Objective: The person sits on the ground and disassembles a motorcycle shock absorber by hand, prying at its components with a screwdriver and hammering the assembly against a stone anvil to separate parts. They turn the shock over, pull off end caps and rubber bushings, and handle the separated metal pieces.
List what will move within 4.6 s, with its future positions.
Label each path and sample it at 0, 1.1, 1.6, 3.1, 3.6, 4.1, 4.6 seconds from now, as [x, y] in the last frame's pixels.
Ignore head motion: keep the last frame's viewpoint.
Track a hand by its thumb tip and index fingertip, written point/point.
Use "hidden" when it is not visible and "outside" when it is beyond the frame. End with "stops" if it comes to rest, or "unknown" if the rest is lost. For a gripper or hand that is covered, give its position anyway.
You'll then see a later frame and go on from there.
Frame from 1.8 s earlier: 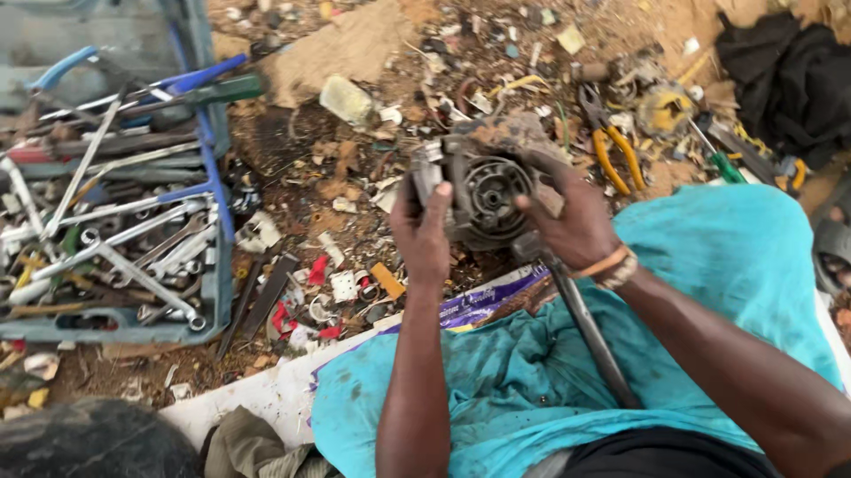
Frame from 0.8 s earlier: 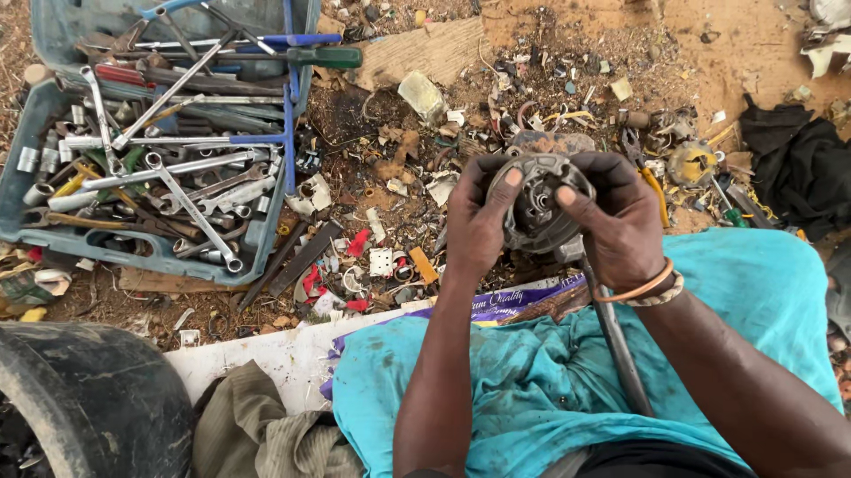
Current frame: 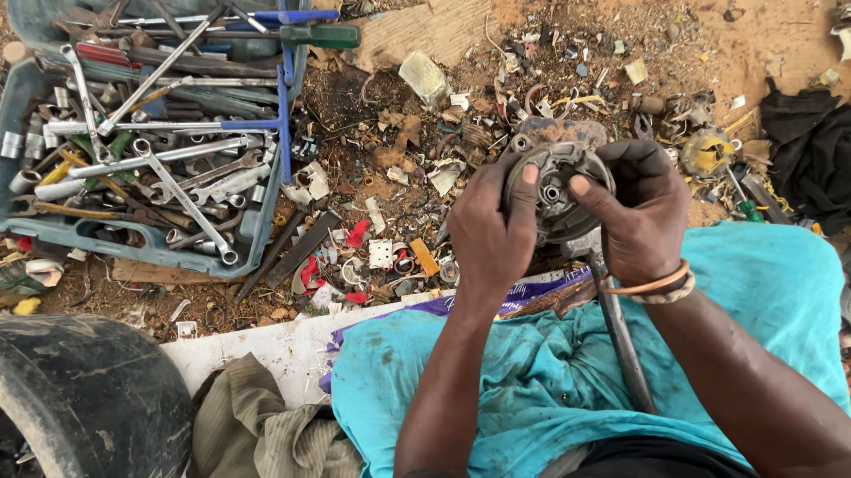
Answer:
curved metal brake shoe: [529, 173] [486, 187] [503, 186] [503, 187] [490, 188] [490, 188] [512, 196]
curved metal brake shoe: [592, 186] [600, 190] [558, 220] [547, 182] [548, 213] [561, 214] [547, 177]
left hand: [533, 166]/[519, 151] [521, 197]/[493, 163] [531, 197]/[510, 178] [517, 198]/[503, 177] [523, 196]/[505, 183] [529, 193]/[508, 181] [517, 195]/[504, 177]
right hand: [578, 182]/[608, 154] [600, 160]/[623, 137] [550, 203]/[556, 170] [547, 190]/[555, 158] [571, 179]/[561, 158] [566, 179]/[557, 163] [548, 195]/[566, 155]

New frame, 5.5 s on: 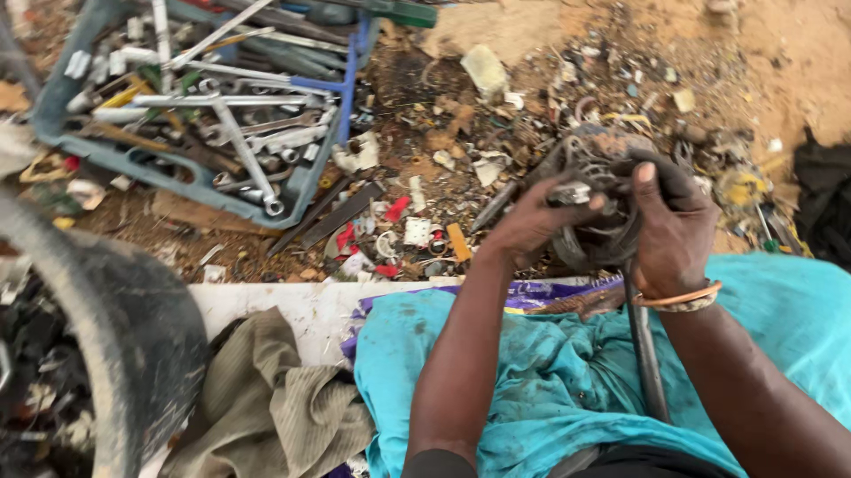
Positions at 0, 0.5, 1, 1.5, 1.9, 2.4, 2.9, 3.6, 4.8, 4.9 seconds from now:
round metal brake backing plate: [592, 166] [592, 166] [592, 166] [592, 166] [592, 166] [598, 189] [602, 186] [601, 178] [590, 194] [590, 194]
curved metal brake shoe: [569, 197] [528, 190] [487, 184] [528, 244] hidden hidden hidden hidden hidden hidden
curved metal brake shoe: [605, 242] [560, 193] [519, 148] [552, 248] hidden hidden hidden hidden hidden hidden
left hand: [600, 208]/[592, 178] [496, 149]/[480, 137] [483, 142]/[492, 130] [519, 206]/[514, 184] [478, 152]/[464, 154] [550, 222]/[535, 203] [584, 164]/[565, 174] [566, 188]/[538, 183] [492, 134]/[478, 125] [419, 131]/[412, 130]
right hand: [647, 171]/[638, 157] [429, 251]/[433, 148] [621, 201]/[606, 190] [532, 261]/[529, 227] [729, 97]/[702, 89] [585, 238]/[605, 195] [629, 186]/[638, 155] [635, 176]/[642, 157] [642, 238]/[660, 218] [648, 257]/[672, 234]

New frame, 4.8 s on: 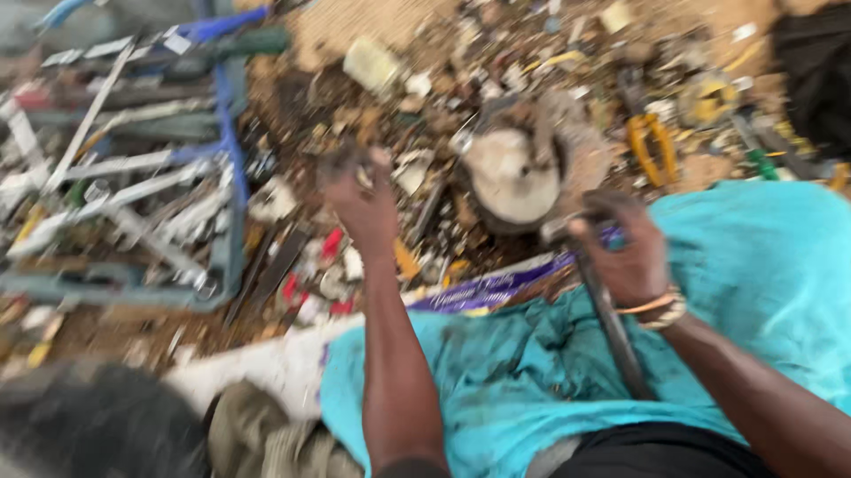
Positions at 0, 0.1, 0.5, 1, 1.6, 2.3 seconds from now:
metal-handled hammer: [601, 303] [601, 303] [623, 311] [711, 252] [707, 241] [719, 243]
short steel punch: [428, 212] [428, 212] [434, 209] [418, 165] [587, 85] [583, 106]
left hand: [378, 160]/[366, 149] [300, 183]/[300, 177] [433, 217]/[410, 206] [421, 174]/[401, 155] [583, 104]/[571, 99] [595, 117]/[565, 135]
right hand: [571, 228]/[587, 199] [584, 244]/[608, 209] [588, 276]/[583, 269] [673, 224]/[657, 213] [662, 217]/[645, 210] [665, 217]/[655, 185]

